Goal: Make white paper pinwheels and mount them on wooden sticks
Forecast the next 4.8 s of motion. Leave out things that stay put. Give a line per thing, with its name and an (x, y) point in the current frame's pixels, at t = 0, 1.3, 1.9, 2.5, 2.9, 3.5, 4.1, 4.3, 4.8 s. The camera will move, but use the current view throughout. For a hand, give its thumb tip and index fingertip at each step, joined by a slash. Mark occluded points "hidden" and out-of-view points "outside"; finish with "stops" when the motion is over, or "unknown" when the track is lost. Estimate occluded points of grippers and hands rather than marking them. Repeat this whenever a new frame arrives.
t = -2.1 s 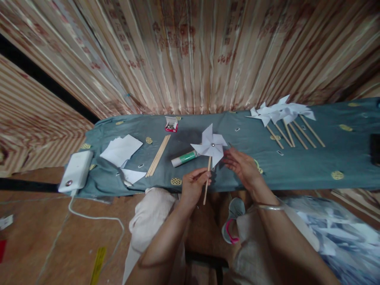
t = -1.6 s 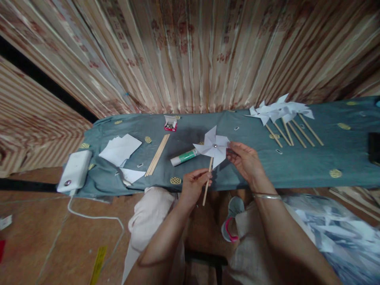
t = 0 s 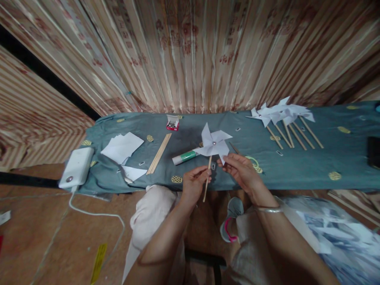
white paper pinwheel on a wooden stick: (213, 146) (207, 145) (211, 146) (206, 144) stops
left hand: (215, 170)/(211, 168) (209, 170)/(208, 166) (211, 173)/(210, 170) (208, 169)/(207, 167) stops
right hand: (222, 157)/(226, 163) (205, 161)/(209, 169) (228, 143)/(230, 147) (221, 147)/(225, 150) (217, 151)/(221, 155) (212, 156)/(216, 159) (208, 158)/(214, 165) (206, 158)/(212, 165) (226, 146)/(225, 154)

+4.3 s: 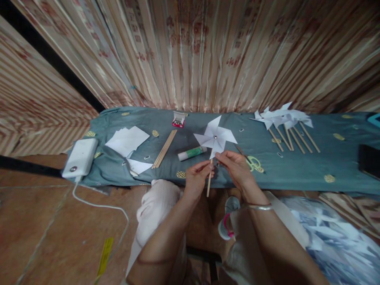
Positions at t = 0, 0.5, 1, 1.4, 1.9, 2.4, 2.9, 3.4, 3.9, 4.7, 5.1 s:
right hand: (215, 154)/(218, 161) (233, 143)/(232, 152) (231, 142)/(232, 143) (231, 144)/(232, 147) (227, 148)/(229, 151) (220, 153)/(225, 158) (214, 154)/(219, 162) (210, 155)/(213, 161) (225, 148)/(225, 161) (231, 138)/(232, 140) (227, 142)/(228, 146)

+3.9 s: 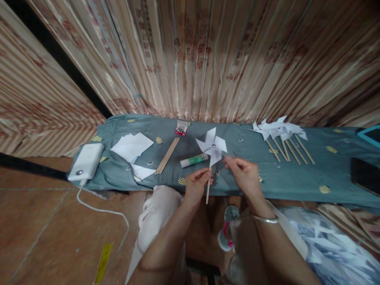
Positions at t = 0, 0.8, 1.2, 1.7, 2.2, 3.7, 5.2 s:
white paper pinwheel on a wooden stick: (213, 148) (218, 150) (216, 150) (213, 150) (212, 150) (218, 154) (259, 129)
left hand: (215, 171)/(213, 169) (220, 173)/(218, 172) (220, 171)/(217, 171) (219, 172)/(216, 171) (219, 172)/(216, 171) (227, 177)/(225, 174) (239, 184)/(239, 179)
right hand: (226, 157)/(226, 169) (232, 148)/(232, 150) (228, 151)/(229, 155) (224, 155)/(225, 159) (218, 157)/(223, 161) (221, 170)/(222, 176) (257, 137)/(261, 141)

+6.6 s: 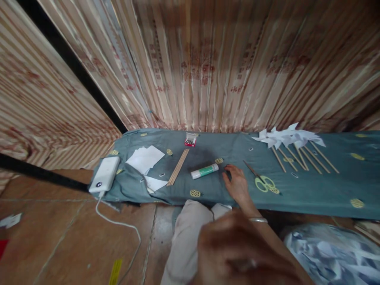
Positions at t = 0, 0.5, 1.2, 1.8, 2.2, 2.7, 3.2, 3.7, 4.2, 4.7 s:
white square paper sheet: (150, 158) (150, 158) (152, 156) (152, 156) (152, 156) (151, 156) (148, 158) (225, 181) (239, 184) (237, 183)
left hand: (264, 245)/(259, 242) (159, 161)/(157, 155) (156, 161)/(157, 160) (155, 162)/(156, 160) (155, 163)/(155, 160) (151, 160)/(152, 160) (142, 159)/(143, 159) (211, 176)/(211, 179) (221, 194)/(227, 188) (223, 195)/(229, 188)
right hand: (225, 173)/(223, 169) (224, 173)/(223, 169) (225, 174)/(223, 169) (225, 174)/(223, 169) (225, 174)/(224, 169) (225, 174)/(224, 170) (225, 174)/(224, 170) (247, 166)/(233, 164) (241, 176)/(236, 169) (226, 175)/(225, 169)

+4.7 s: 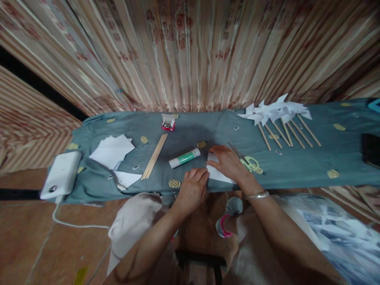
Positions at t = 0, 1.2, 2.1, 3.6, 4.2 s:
left hand: (204, 183)/(210, 174) (213, 179)/(215, 172) (212, 178)/(213, 176) (218, 180)/(221, 169) (220, 191)/(221, 172)
right hand: (208, 160)/(207, 154) (229, 162)/(226, 160) (226, 178)/(221, 177) (225, 166)/(225, 170) (225, 166)/(226, 171)

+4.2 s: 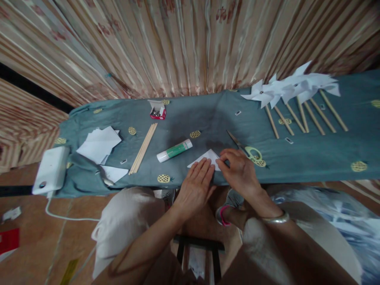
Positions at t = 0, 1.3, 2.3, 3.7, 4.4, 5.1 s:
white square paper sheet: (208, 158) (209, 157) (208, 158) (211, 162) (209, 166) (215, 169)
left hand: (214, 186)/(215, 166) (215, 187)/(215, 167) (216, 186)/(215, 166) (194, 187)/(192, 167) (202, 172)/(208, 158) (197, 171)/(205, 171)
right hand: (220, 159)/(220, 165) (218, 157)/(218, 161) (219, 155)/(216, 159) (232, 165)/(228, 156) (217, 171)/(217, 171) (233, 170)/(221, 165)

